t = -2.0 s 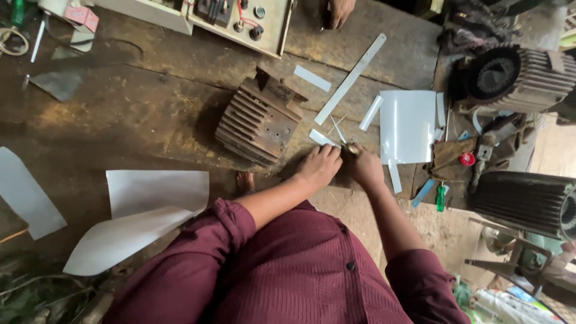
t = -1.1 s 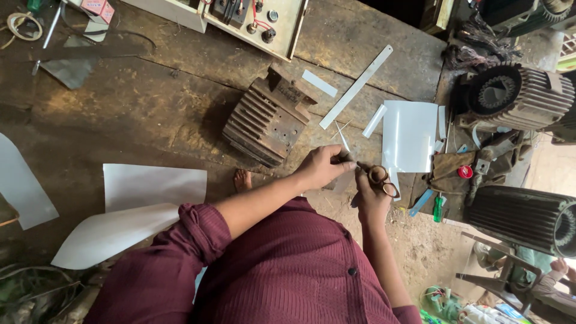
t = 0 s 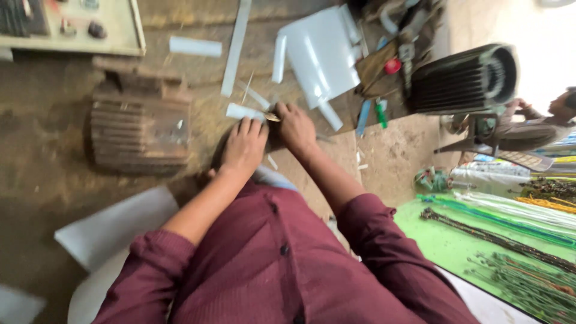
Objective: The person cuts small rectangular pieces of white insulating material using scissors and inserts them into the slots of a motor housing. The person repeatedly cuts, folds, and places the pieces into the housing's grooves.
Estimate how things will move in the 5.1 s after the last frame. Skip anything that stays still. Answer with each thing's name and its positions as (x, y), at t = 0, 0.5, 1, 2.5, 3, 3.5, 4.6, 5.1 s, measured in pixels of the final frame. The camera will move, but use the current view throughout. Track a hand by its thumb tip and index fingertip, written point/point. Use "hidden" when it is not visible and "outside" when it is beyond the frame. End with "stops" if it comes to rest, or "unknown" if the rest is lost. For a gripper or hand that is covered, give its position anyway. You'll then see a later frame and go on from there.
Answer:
gold-handled scissors: (277, 120) (293, 92) (298, 98) stops
left hand: (260, 139)/(263, 125) (251, 119)/(256, 108) (220, 146)/(219, 141) (153, 205)/(150, 197) (153, 213)/(150, 205) (148, 213)/(146, 205) (87, 157)/(102, 141) (89, 150)/(106, 135)
right hand: (275, 118)/(275, 109) (285, 117)/(293, 92) (249, 158)/(240, 137) (184, 134)/(186, 124) (191, 138)/(191, 123) (191, 140)/(195, 129) (199, 158)/(186, 148) (256, 102)/(261, 88)

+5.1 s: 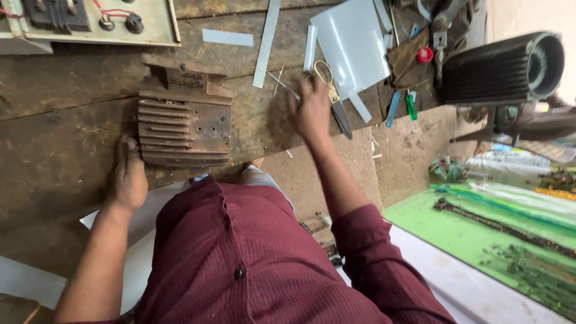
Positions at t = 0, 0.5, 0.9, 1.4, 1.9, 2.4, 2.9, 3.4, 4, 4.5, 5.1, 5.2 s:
folded white insulation strip: (311, 48) (282, 99) (280, 162) (298, 156) (287, 126) (283, 130) (287, 133) (280, 134) (282, 129) (297, 125) (310, 128) (313, 102)
left hand: (129, 145)/(142, 129) (127, 172)/(129, 164) (277, 169)/(269, 155) (287, 154)/(283, 148) (291, 131)/(285, 120) (278, 136)/(273, 129) (289, 144)/(279, 124) (284, 140)/(275, 133) (280, 133)/(274, 124) (294, 130)/(290, 122) (307, 127)/(304, 120) (307, 110)/(306, 106)
right hand: (288, 94)/(293, 80) (285, 141)/(285, 117) (290, 151)/(288, 144) (310, 162)/(308, 152) (301, 124)/(299, 120) (296, 131)/(295, 124) (301, 131)/(301, 126) (305, 129)/(303, 118) (294, 137)/(294, 130) (302, 127)/(305, 125) (317, 131)/(320, 125) (318, 112)/(325, 99)

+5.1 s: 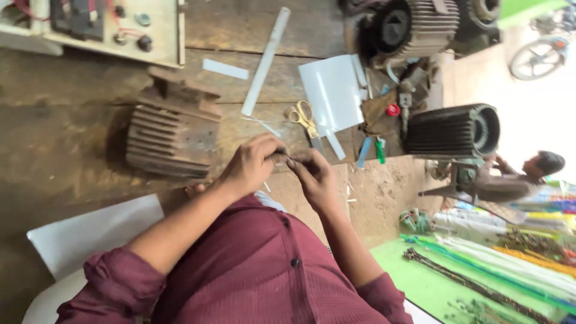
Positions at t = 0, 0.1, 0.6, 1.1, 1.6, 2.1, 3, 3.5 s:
gold-handled scissors: (309, 126) (309, 126) (298, 137) (298, 141) (311, 156) (321, 147) (292, 139) (289, 144)
folded white insulation strip: (284, 157) (290, 135) (269, 125) (270, 126) (274, 121) (298, 140) (267, 126) (267, 127)
left hand: (281, 156)/(280, 149) (284, 142)/(284, 138) (279, 150)/(285, 134) (278, 154)/(284, 139) (286, 142)/(294, 139) (301, 138)/(295, 132) (276, 153)/(281, 137) (277, 155)/(281, 141)
right hand: (291, 161)/(294, 156) (294, 145)/(301, 135) (295, 137)/(299, 126) (292, 141)/(290, 133) (298, 135)/(292, 146) (299, 141)/(302, 142) (287, 137)/(294, 133) (292, 142)/(291, 137)

